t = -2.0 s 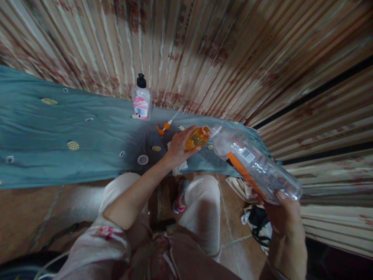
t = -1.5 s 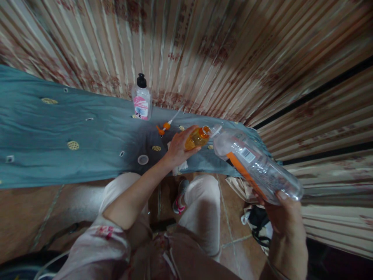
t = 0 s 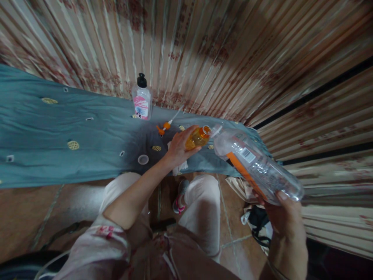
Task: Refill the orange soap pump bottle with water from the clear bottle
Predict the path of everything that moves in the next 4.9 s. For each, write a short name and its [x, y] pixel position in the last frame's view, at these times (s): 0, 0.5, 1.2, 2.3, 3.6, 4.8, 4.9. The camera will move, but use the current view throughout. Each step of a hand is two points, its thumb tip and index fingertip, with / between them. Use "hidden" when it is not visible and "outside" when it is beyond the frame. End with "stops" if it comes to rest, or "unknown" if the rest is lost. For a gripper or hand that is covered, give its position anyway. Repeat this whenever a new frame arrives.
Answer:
large clear bottle with orange label: [256, 166] [256, 166] [256, 166] [245, 165] [238, 165] [245, 167] [245, 167]
left hand: [202, 149]/[199, 128] [202, 149]/[199, 128] [202, 149]/[199, 127] [196, 146]/[193, 127] [192, 145]/[190, 126] stops
right hand: [273, 189]/[270, 180] [273, 189]/[271, 180] [273, 189]/[271, 183] [262, 185]/[260, 173] [254, 185]/[249, 176] [264, 187]/[259, 176] [264, 188]/[260, 174]

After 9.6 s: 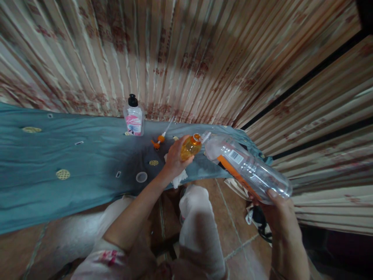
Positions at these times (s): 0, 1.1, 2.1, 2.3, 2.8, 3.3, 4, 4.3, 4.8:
right hand: [265, 187]/[260, 174] [265, 187]/[261, 176] [265, 187]/[260, 179] stops

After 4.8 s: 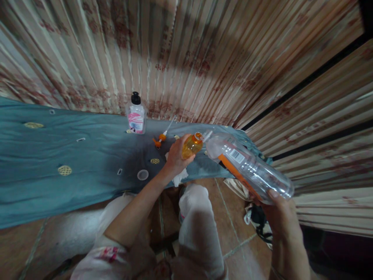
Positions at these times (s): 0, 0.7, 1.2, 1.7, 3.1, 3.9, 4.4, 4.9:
left hand: [192, 156]/[190, 137] [192, 150]/[191, 136] [186, 145]/[191, 136] stops

